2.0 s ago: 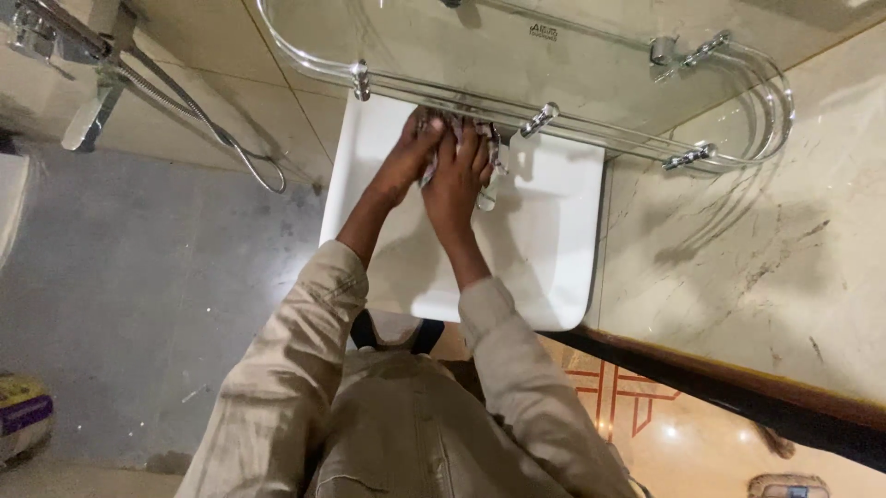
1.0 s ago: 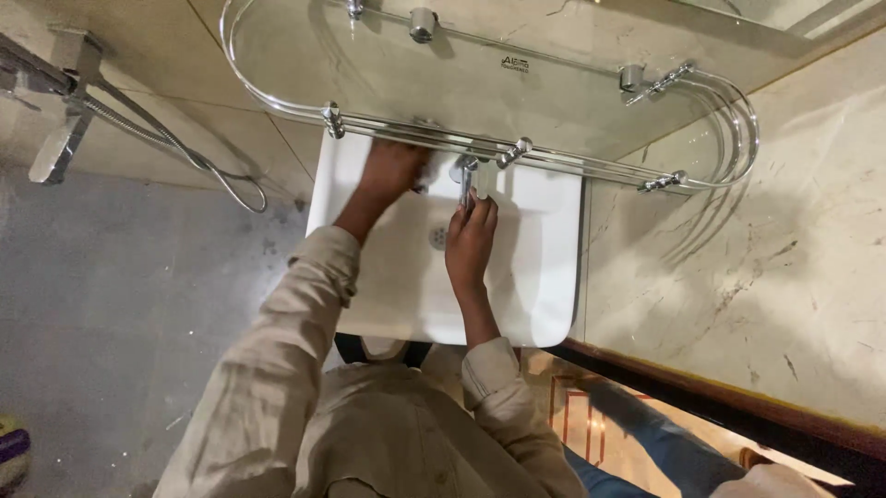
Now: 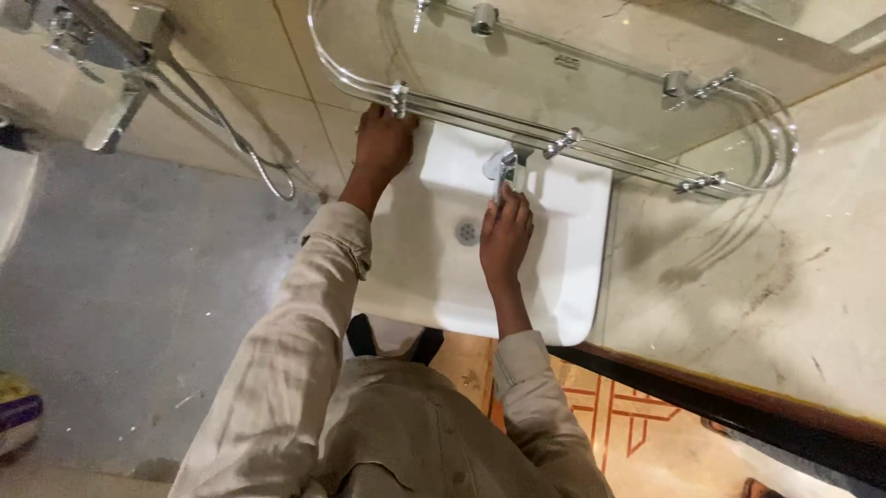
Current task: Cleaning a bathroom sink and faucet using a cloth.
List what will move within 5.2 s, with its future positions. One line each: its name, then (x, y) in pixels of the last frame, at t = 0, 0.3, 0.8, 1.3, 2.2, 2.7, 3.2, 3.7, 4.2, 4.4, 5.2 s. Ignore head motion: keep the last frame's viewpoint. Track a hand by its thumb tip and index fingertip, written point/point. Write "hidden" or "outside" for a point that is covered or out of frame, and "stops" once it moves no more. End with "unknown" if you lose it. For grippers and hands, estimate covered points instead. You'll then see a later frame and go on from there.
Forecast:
purple and white checkered cloth: (393, 116) (385, 130) (383, 118) (357, 160) (352, 208) (357, 208) (343, 263) (404, 333) (503, 316) (557, 310) (600, 225)
left hand: (409, 140)/(416, 118) (389, 151)/(396, 120) (388, 137)/(389, 105) (355, 160)/(349, 132) (362, 228)/(356, 199) (360, 226)/(355, 202) (345, 258)/(345, 234) (400, 302)/(401, 302) (492, 291)/(510, 282) (535, 320)/(542, 288) (528, 335)/(542, 306)
right hand: (493, 203)/(508, 185) (492, 208)/(510, 182) (484, 218)/(493, 200) (369, 165)/(366, 136) (356, 273)/(366, 234) (367, 256)/(369, 241) (337, 293)/(342, 256) (404, 343)/(412, 321) (495, 323)/(509, 304) (561, 310)/(568, 298) (585, 233)/(621, 210)

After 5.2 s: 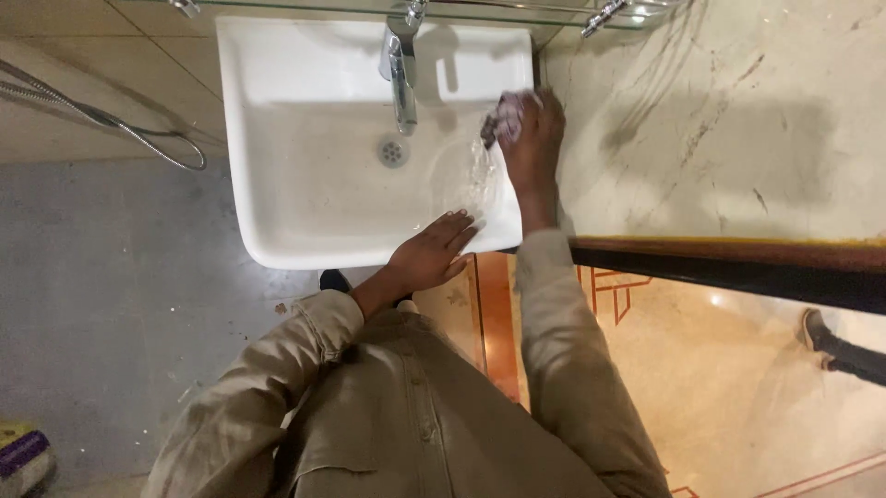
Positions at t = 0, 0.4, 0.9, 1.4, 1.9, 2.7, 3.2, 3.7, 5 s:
purple and white checkered cloth: (509, 119) (512, 94) (488, 70) (434, 90) (421, 78) (427, 98) (417, 83) (488, 89) (504, 64)
left hand: (468, 260)/(473, 225) (426, 218)/(426, 191) (397, 88)/(365, 41) (397, 96)/(367, 45) (401, 95)/(375, 46) (395, 94)/(376, 51) (401, 96)/(378, 49) (396, 106)/(367, 46) (405, 92)/(382, 53)
right hand: (499, 133)/(524, 95) (488, 114)/(515, 87) (481, 92)/(515, 56) (430, 106)/(428, 74) (408, 82)/(420, 46) (434, 108)/(430, 86) (410, 77)/(412, 63) (485, 85)/(487, 61) (482, 74)/(512, 26)

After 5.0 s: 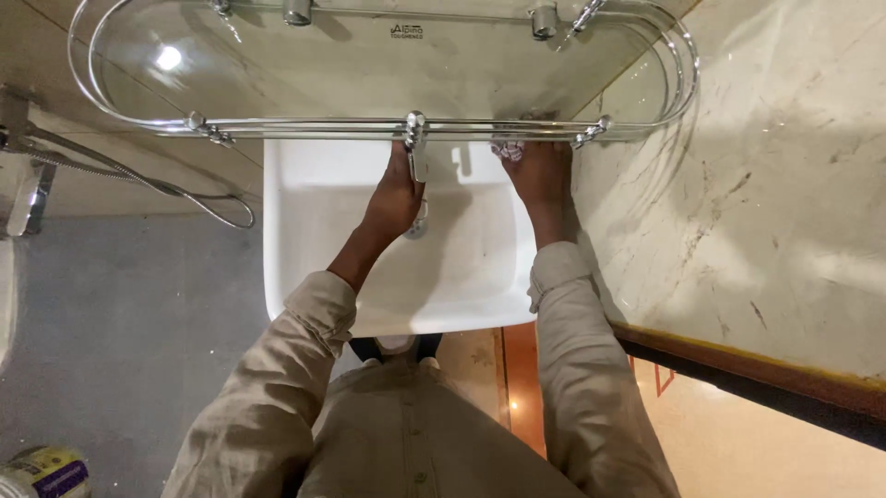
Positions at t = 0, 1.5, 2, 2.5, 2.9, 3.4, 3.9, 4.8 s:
purple and white checkered cloth: (518, 144) (505, 150) (449, 173) (371, 255) (346, 219) (385, 130) (362, 143) (286, 150)
left hand: (422, 169)/(403, 134) (418, 172)/(397, 130) (423, 174)/(400, 133) (318, 232)/(354, 204) (358, 268)/(304, 207) (392, 152)/(393, 125) (377, 153)/(375, 142) (306, 162)/(297, 124)
right hand: (496, 152)/(526, 111) (481, 162)/(474, 139) (445, 179)/(449, 165) (364, 245)/(363, 226) (363, 192)/(352, 186) (372, 188)/(388, 157) (405, 140)/(411, 116) (407, 138)/(413, 125)

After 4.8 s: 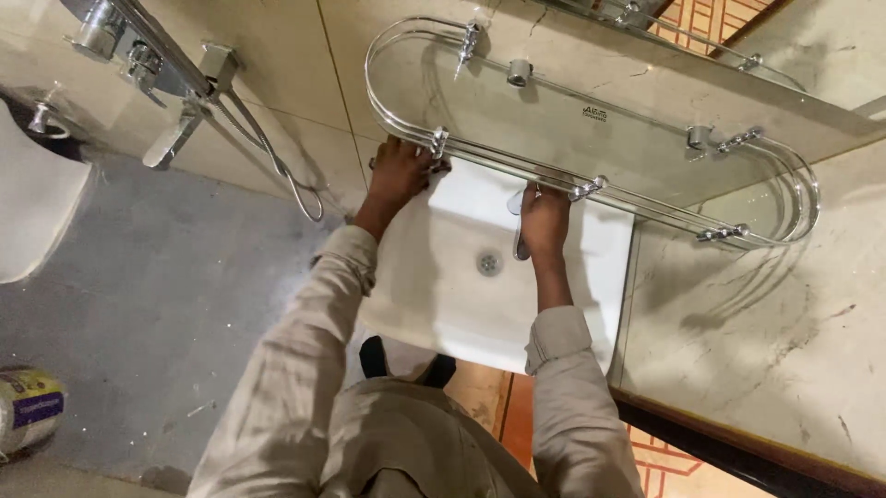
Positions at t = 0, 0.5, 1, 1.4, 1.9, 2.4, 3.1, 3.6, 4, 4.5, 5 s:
purple and white checkered cloth: (418, 159) (398, 147) (385, 192) (422, 171) (357, 253) (409, 240) (407, 184) (363, 223) (377, 333) (595, 333) (644, 234)
left hand: (429, 174)/(438, 141) (407, 148)/(391, 126) (392, 202)/(384, 175) (434, 188)/(435, 168) (365, 255)/(363, 239) (400, 240)/(397, 217) (329, 207)/(351, 205) (332, 203)/(352, 205) (351, 213)/(358, 211) (533, 343)/(536, 335) (502, 359)/(505, 350)
right hand: (530, 184)/(536, 174) (532, 182)/(536, 184) (536, 179)/(542, 178) (537, 184)/(541, 183) (530, 187)/(541, 186) (421, 239)/(406, 225) (390, 202)/(401, 176) (367, 234)/(366, 213) (382, 344)/(372, 325) (588, 356)/(604, 332) (631, 236)/(679, 216)

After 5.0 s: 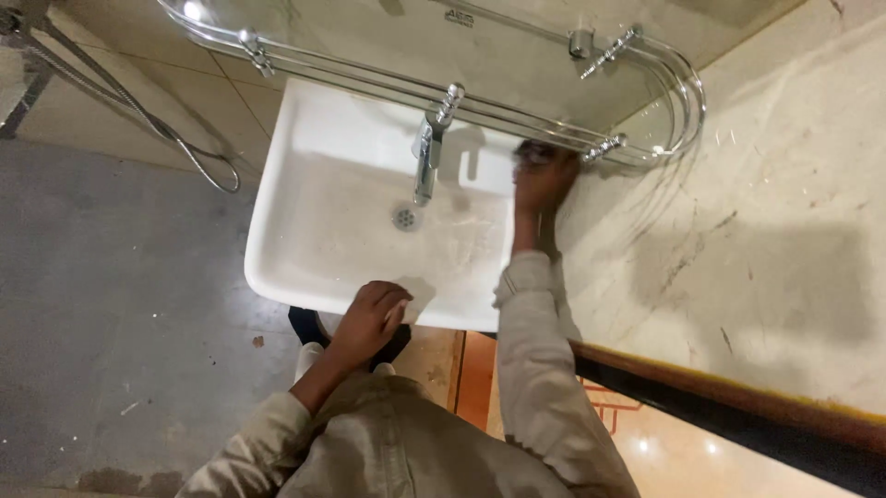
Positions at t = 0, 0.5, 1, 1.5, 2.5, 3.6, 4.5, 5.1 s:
purple and white checkered cloth: (537, 154) (502, 142) (439, 159) (414, 221) (360, 128) (253, 139) (433, 301) (529, 149)
left hand: (404, 307)/(407, 297) (350, 293)/(353, 286) (374, 260)/(379, 258) (301, 241)/(310, 239) (248, 226)/(260, 223) (204, 237)/(230, 228) (344, 252)/(353, 251) (446, 162)/(445, 144)
right hand: (526, 158)/(566, 127) (504, 144)/(527, 124) (434, 170)/(443, 144) (414, 209)/(437, 196) (356, 116)/(365, 111) (255, 147)/(257, 128) (441, 309)/(429, 293) (518, 151)/(554, 121)

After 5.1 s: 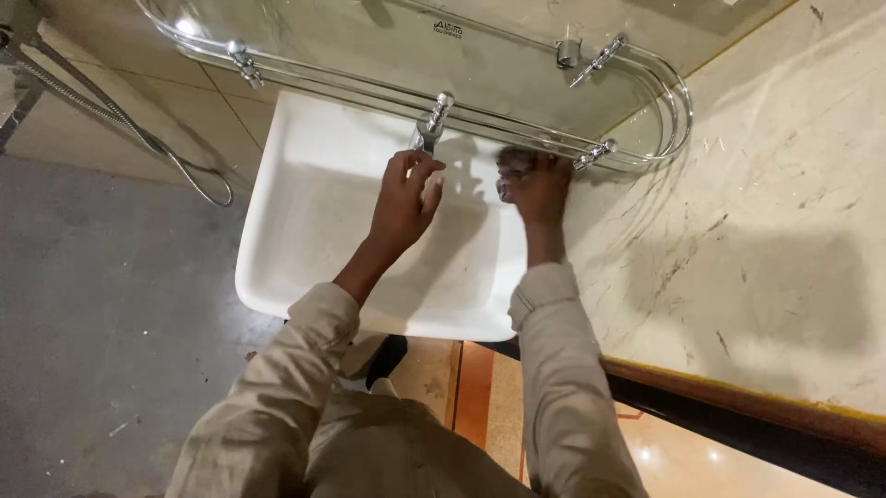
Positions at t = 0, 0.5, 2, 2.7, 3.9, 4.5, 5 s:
purple and white checkered cloth: (519, 169) (472, 156) (491, 227) (331, 154) (377, 142) (319, 128) (275, 160)
left hand: (438, 181)/(438, 164) (457, 188)/(450, 158) (476, 261)/(457, 208) (330, 145)/(322, 127) (388, 170)/(385, 132) (324, 139)/(311, 111) (280, 173)/(259, 151)
right hand: (508, 171)/(542, 143) (451, 175)/(462, 153) (506, 216)/(515, 211) (344, 162)/(348, 142) (389, 133)/(389, 128) stops

